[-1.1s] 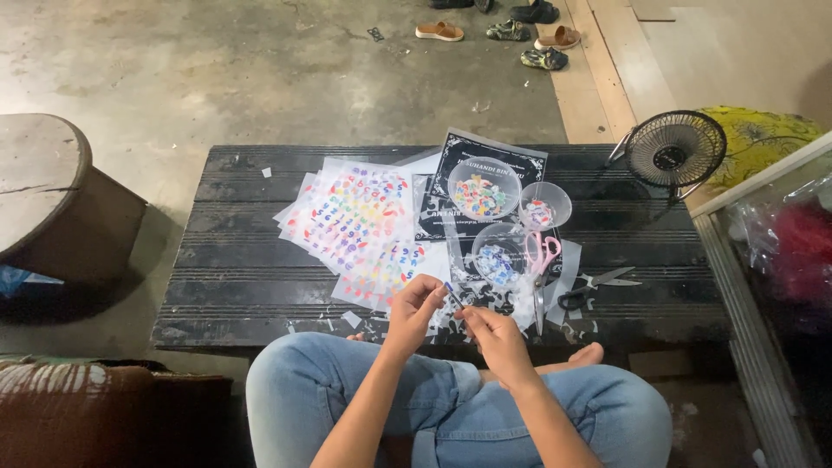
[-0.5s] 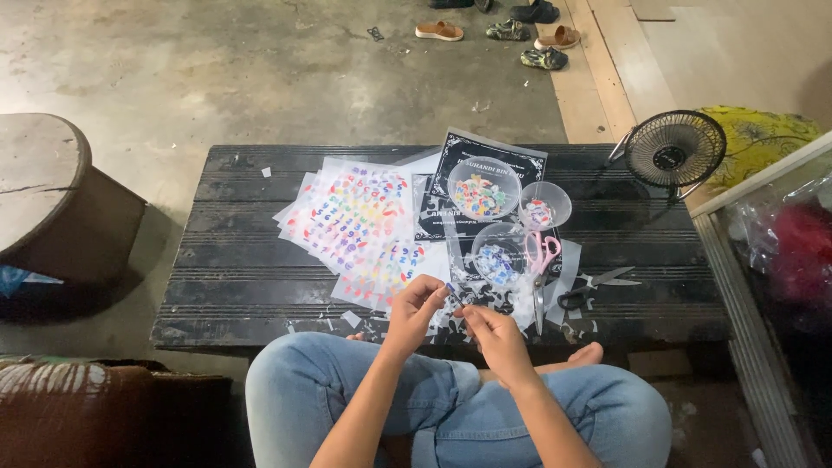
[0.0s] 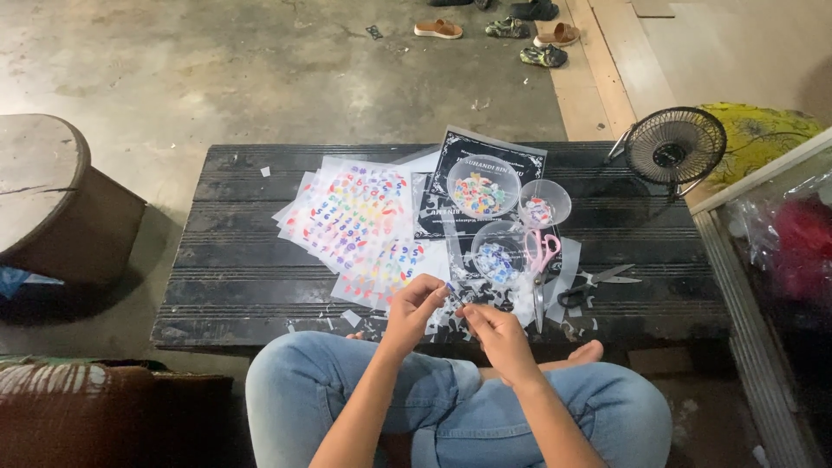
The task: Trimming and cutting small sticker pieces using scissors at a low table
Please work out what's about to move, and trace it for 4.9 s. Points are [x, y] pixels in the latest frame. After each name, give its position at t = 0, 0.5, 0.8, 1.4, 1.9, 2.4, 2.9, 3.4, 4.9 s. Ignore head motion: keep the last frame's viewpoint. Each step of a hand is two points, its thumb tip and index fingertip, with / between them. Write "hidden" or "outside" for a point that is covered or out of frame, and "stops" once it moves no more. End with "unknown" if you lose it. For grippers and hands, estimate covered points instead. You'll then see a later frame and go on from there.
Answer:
small dark thread snips: [459, 302] [467, 306] [483, 301] [485, 304] [488, 302] [469, 317] [466, 306] stops
small blue sticker piece: [449, 287] [440, 281] [462, 300] [466, 303] [468, 308] [454, 297] stops
left hand: [443, 293]/[445, 295] [433, 285]/[439, 289] [457, 302]/[459, 306] [457, 307]/[462, 314] [460, 315]/[463, 314] [447, 299]/[447, 302] stops
right hand: [470, 314]/[454, 314] [473, 305]/[461, 308] [468, 306]/[464, 309] [473, 308]/[469, 315] [475, 305]/[472, 312] [471, 309]/[460, 321] [474, 307]/[456, 312] [472, 308]/[456, 310] [473, 299]/[464, 327]

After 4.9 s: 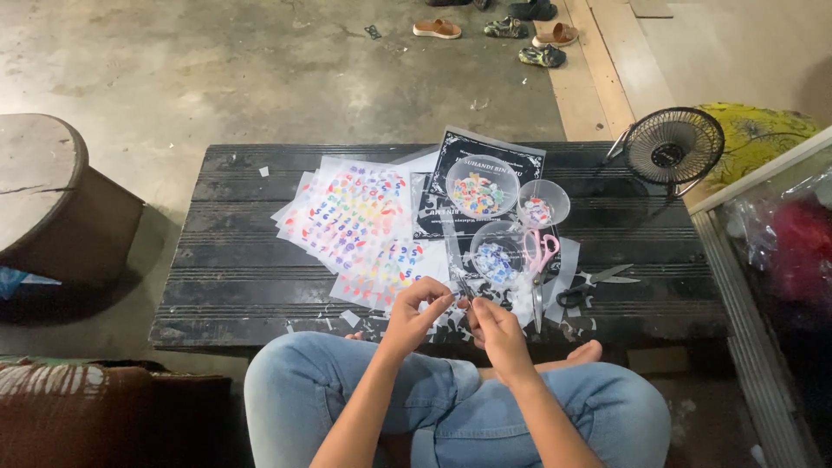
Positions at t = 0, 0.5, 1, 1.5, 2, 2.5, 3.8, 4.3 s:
small dark thread snips: [471, 304] [482, 302] [478, 311] [476, 307] [475, 306] [499, 298] [473, 310] [504, 279]
small blue sticker piece: [455, 296] [464, 305] [463, 303] [462, 301] [461, 299] [434, 288] [456, 298] hidden
left hand: [448, 299]/[452, 302] [459, 308]/[461, 309] [455, 304]/[457, 312] [456, 302]/[457, 310] [455, 301]/[458, 309] [431, 289]/[437, 297] [451, 299]/[453, 301] [427, 283]/[436, 283]
right hand: [473, 297]/[464, 325] [466, 305]/[465, 314] [464, 309]/[461, 312] [466, 306]/[463, 309] [466, 304]/[463, 311] [486, 293]/[480, 297] [456, 309]/[456, 304] [493, 276]/[487, 286]

